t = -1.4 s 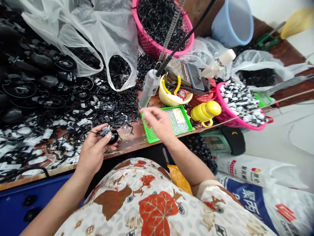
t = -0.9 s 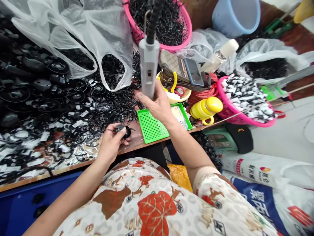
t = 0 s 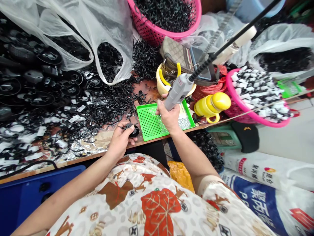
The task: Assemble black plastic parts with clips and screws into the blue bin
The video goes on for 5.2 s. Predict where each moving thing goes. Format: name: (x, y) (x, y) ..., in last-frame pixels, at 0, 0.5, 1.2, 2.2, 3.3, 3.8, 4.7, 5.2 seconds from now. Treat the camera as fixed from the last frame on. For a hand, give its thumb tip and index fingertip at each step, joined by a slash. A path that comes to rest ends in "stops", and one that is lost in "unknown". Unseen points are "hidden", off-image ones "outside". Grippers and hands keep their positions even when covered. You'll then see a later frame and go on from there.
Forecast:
gray electric screwdriver: (178, 92) (195, 94) (166, 95) (161, 100) (189, 95) (182, 97) (182, 99) (174, 97)
first black plastic beetle body: (132, 130) (132, 130) (129, 131) (128, 131) (146, 124) (132, 133) (135, 126) (131, 136)
left hand: (136, 126)/(130, 125) (135, 125)/(130, 125) (133, 126)/(129, 125) (131, 126)/(127, 126) (144, 130)/(154, 126) (134, 128)/(130, 126) (142, 129)/(139, 118) (131, 125)/(130, 129)
right hand: (158, 99)/(161, 96) (163, 100)/(163, 91) (133, 108)/(133, 104) (133, 111)/(133, 110) (166, 101)/(170, 96) (160, 103)/(164, 100) (160, 104)/(163, 100) (141, 108)/(139, 108)

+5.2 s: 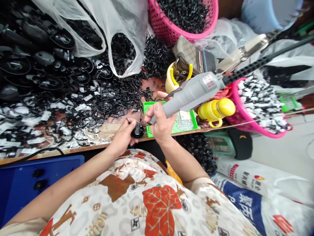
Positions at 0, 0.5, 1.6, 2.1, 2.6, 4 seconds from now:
gray electric screwdriver: (189, 96) (168, 96) (181, 101) (148, 100) (146, 95) (140, 72)
left hand: (139, 120)/(136, 124) (140, 123)/(136, 126) (145, 132)/(138, 126) (145, 131)/(140, 125) (75, 184)/(81, 171) (80, 107)/(82, 100)
right hand: (156, 104)/(151, 104) (140, 108)/(145, 104) (154, 108)/(150, 106) (131, 109)/(134, 102) (132, 105)/(138, 96) (123, 130)/(124, 129)

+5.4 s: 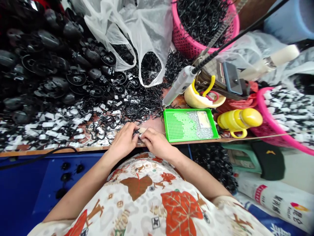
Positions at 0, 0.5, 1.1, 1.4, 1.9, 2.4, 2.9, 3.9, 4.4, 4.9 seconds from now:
second black plastic beetle body: hidden hidden hidden hidden hidden hidden hidden (131, 101) (135, 144) (129, 131)
small white and black clip: (137, 132) (136, 129) (135, 128) (136, 128) (136, 130) (138, 131) (137, 133) (151, 123) hidden hidden
left hand: (137, 134)/(138, 130) (137, 127)/(134, 121) (138, 129)/(134, 124) (138, 132)/(135, 124) (138, 134)/(136, 128) (139, 135)/(138, 129) (140, 137)/(142, 131) (133, 103)/(136, 99) (137, 145)/(138, 141) (132, 128)/(131, 123)
right hand: (145, 139)/(141, 140) (141, 127)/(140, 128) (146, 125)/(143, 126) (138, 130)/(139, 131) (139, 129)/(139, 130) (143, 128)/(143, 131) (140, 132)/(137, 133) (150, 129)/(153, 120) (135, 149)/(134, 140) (140, 136)/(139, 134)

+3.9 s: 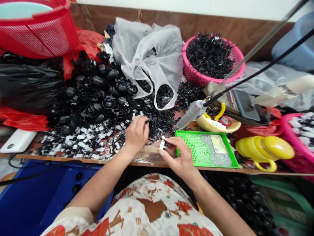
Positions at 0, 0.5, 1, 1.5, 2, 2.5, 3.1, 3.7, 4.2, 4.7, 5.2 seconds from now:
second black plastic beetle body: (146, 123) (146, 164) (142, 149) (140, 158) (137, 151) (144, 155) (133, 158) (137, 154) (144, 158) (141, 160) (130, 158)
small white and black clip: (162, 144) hidden hidden hidden (136, 146) (134, 149) (131, 153) hidden hidden hidden (130, 156)
left hand: (147, 125)/(150, 122) (147, 165)/(149, 161) (145, 148)/(143, 142) (144, 155)/(142, 149) (139, 149)/(136, 144) (147, 156)/(144, 151) (135, 155)/(132, 151) (141, 151)/(137, 147) (148, 156)/(146, 152) (144, 160)/(142, 156) (130, 149)/(131, 148)
right hand: (161, 151)/(164, 142) (146, 169)/(145, 159) (151, 155)/(149, 153) (153, 152)/(152, 153) (156, 148)/(156, 149) (145, 162)/(142, 154) (144, 148)/(143, 149) (148, 148)/(152, 147) (145, 147)/(151, 152) (143, 153)/(150, 158) (140, 136)/(148, 141)

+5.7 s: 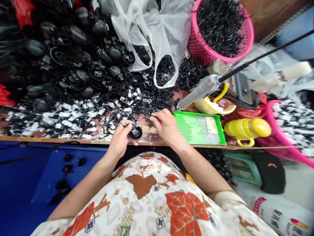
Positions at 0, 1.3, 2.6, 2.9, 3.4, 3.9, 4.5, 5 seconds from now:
second black plastic beetle body: (135, 132) (137, 136) (130, 136) (130, 136) (129, 133) (132, 134) (133, 135) (133, 132)
small black plastic cover piece: hidden hidden hidden hidden (147, 130) (145, 126) (139, 128) (134, 130)
left hand: (134, 124)/(133, 124) (136, 125)/(136, 127) (126, 125)/(128, 127) (126, 125)/(129, 127) (127, 123)/(127, 125) (120, 118)/(133, 125) (138, 135)/(135, 129) (139, 137)/(134, 119)
right hand: (152, 117)/(150, 116) (138, 132)/(140, 131) (147, 95)/(146, 94) (149, 89)/(149, 88) (153, 128)/(147, 120) (143, 135)/(143, 121) (135, 143)/(130, 128) (141, 136)/(139, 130)

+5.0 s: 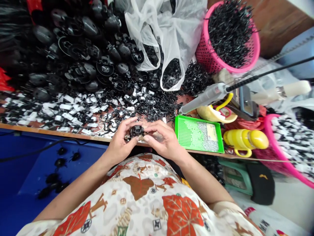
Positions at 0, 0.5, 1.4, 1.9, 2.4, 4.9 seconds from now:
gray electric screwdriver: (204, 98) (204, 98) (204, 98) (220, 88) (223, 108) (236, 114)
second black plastic beetle body: (136, 132) (141, 143) (148, 130) (164, 137) (170, 135) hidden
small black plastic cover piece: (137, 130) (141, 139) (146, 126) (163, 132) (168, 131) hidden
left hand: (141, 137)/(138, 119) (144, 142)/(146, 134) (152, 129)/(147, 123) (171, 135)/(163, 132) (176, 133)/(167, 130) unknown
right hand: (144, 137)/(142, 131) (144, 137)/(141, 136) (210, 115)/(212, 107) (197, 109)/(210, 97) (204, 109)/(207, 107) (211, 112)/(220, 105)

